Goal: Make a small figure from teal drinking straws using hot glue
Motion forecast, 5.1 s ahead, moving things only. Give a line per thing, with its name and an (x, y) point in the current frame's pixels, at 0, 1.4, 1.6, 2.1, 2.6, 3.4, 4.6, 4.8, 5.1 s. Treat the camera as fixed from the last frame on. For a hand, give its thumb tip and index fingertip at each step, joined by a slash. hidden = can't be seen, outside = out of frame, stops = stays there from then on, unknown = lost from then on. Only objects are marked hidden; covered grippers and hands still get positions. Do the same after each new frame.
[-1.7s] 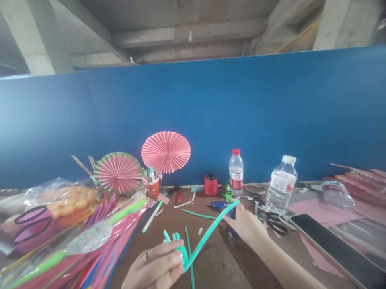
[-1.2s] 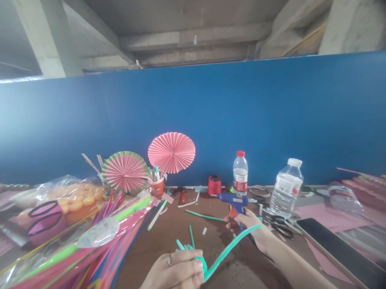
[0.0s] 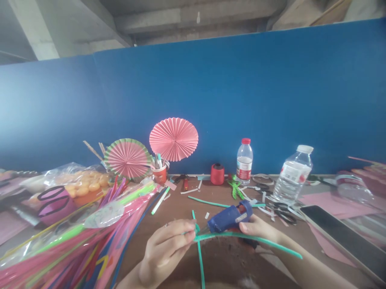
teal straw figure: (197, 233) (198, 235) (198, 234) (197, 233) (197, 231) (197, 231) (199, 233) (199, 234) (201, 240)
blue hot glue gun: (231, 217) (231, 215) (231, 214) (231, 215) (231, 214) (235, 209) (239, 201) stops
left hand: (188, 238)/(194, 239) (188, 238)/(194, 236) (187, 239)/(194, 237) (187, 238)/(194, 235) (187, 237)/(194, 235) (187, 237)/(195, 235) (187, 240)/(197, 235) (190, 240)/(197, 235) (197, 246)/(198, 238)
right hand: (239, 227)/(224, 230) (240, 226)/(235, 235) (240, 226)/(235, 235) (240, 226)/(234, 236) (241, 226)/(233, 234) (244, 217)/(226, 224) (218, 237)/(214, 238) (217, 237)/(213, 240) (217, 237)/(212, 241)

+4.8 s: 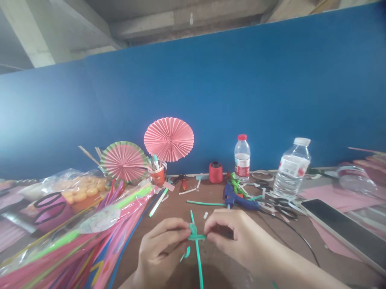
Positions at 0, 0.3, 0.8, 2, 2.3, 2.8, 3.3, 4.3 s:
teal straw figure: (194, 234) (194, 241) (195, 248) (195, 249) (196, 250) (198, 255) stops
left hand: (185, 241)/(191, 236) (190, 247)/(191, 238) (191, 250)/(191, 241) (193, 248)/(190, 238) (193, 248)/(192, 240) (194, 252)/(194, 244) stops
right hand: (212, 237)/(208, 240) (210, 237)/(205, 241) (211, 237)/(206, 245) (219, 246)/(207, 248) (218, 244)/(206, 250) (212, 238)/(207, 250) (216, 245)/(207, 253) (216, 245)/(215, 262)

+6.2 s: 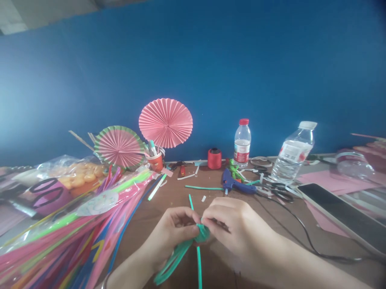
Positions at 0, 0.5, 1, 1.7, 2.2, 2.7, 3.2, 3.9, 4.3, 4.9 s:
teal straw figure: (201, 234) (196, 224) (194, 222) (196, 220) (195, 223) (197, 226) (199, 236) (202, 237) (204, 239) (209, 243)
left hand: (202, 229)/(201, 225) (197, 220)/(198, 209) (195, 218)/(194, 211) (195, 219)/(194, 211) (196, 221)/(194, 213) (196, 223)/(196, 218) (195, 239)/(203, 235) (188, 246)/(206, 247) (196, 249)/(213, 251) (197, 248)/(211, 255)
right hand: (208, 221)/(212, 235) (207, 219)/(203, 229) (209, 217)/(202, 227) (208, 213)/(202, 218) (212, 212)/(201, 221) (209, 220)/(202, 227) (213, 222)/(207, 236) (209, 232)/(210, 234) (213, 227)/(212, 237) (216, 227)/(215, 239)

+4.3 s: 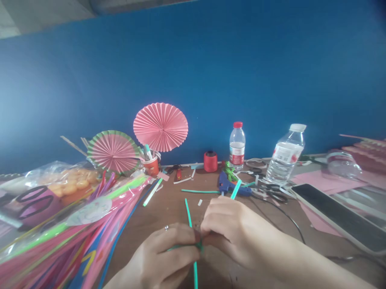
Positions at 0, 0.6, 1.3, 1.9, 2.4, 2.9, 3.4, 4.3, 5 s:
teal straw figure: (198, 246) (203, 250) (197, 236) (192, 231) (197, 244) (202, 243) (187, 226) (170, 208) (171, 213)
left hand: (190, 257)/(207, 258) (191, 255)/(205, 263) (196, 238)/(196, 227) (199, 243)/(194, 223) (198, 253)/(202, 249) (196, 262)/(207, 254) (185, 224)/(184, 222) (167, 201)/(168, 203) (168, 205)/(169, 206)
right hand: (207, 233)/(206, 243) (210, 233)/(209, 245) (213, 233)/(209, 236) (208, 236)/(208, 234) (211, 237)/(210, 236) (209, 244)/(208, 240) (212, 211)/(222, 204) (204, 217)/(203, 221) (203, 218)/(204, 221)

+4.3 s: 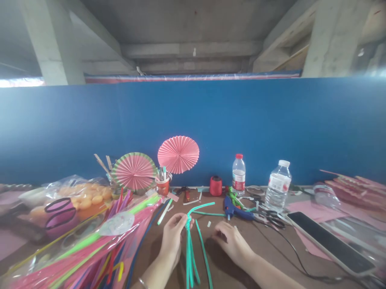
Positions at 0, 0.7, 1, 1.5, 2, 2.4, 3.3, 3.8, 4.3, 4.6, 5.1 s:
teal straw figure: (189, 223) (190, 227) (191, 227) (192, 228) (192, 228) (192, 228) (191, 227) (192, 226) (190, 217) (192, 219) (197, 228)
black-handled scissors: (271, 218) (271, 218) (271, 218) (271, 218) (271, 218) (271, 218) (271, 218) (271, 218) (269, 216) (269, 214) (270, 198)
left hand: (187, 217)/(187, 218) (189, 219)/(188, 221) (190, 220)/(190, 221) (191, 221)/(190, 222) (192, 221)/(191, 223) (191, 221)/(190, 222) (190, 220)/(190, 221) (192, 221)/(191, 221) (189, 221)/(188, 217) (190, 225)/(192, 221) (192, 236)/(198, 231)
right hand: (216, 235)/(216, 239) (216, 236)/(217, 239) (216, 237)/(218, 239) (217, 237)/(215, 242) (217, 229)/(215, 237) (218, 235)/(216, 239) (215, 236)/(217, 239) (223, 226)/(223, 229) (272, 217)/(275, 222) (274, 214)/(273, 211) (265, 195)/(263, 199)

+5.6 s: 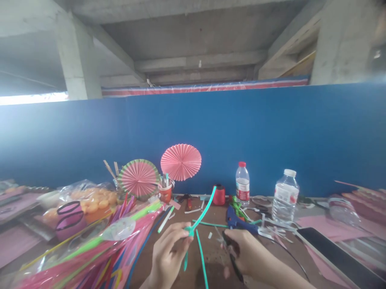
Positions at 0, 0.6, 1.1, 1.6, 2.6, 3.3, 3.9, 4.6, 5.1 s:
teal straw figure: (190, 232) (196, 235) (202, 242) (203, 243) (201, 240) (206, 243) (207, 243) (210, 249) (210, 252)
black-handled scissors: (230, 250) (214, 248) (216, 249) (217, 249) (217, 240) (206, 226) stops
left hand: (185, 241)/(188, 238) (195, 241)/(196, 238) (201, 238)/(199, 237) (202, 238)/(200, 239) (197, 245)/(198, 241) (204, 249)/(200, 234) (210, 250)/(211, 238) (211, 255)/(214, 239) (210, 258)/(214, 244)
right hand: (227, 262)/(232, 252) (207, 260)/(217, 253) (210, 265)/(223, 260) (210, 262)/(225, 261) (213, 239)/(213, 254) (215, 249)/(208, 242) (213, 241)/(211, 239) (218, 249)/(215, 250) (217, 250)/(214, 252)

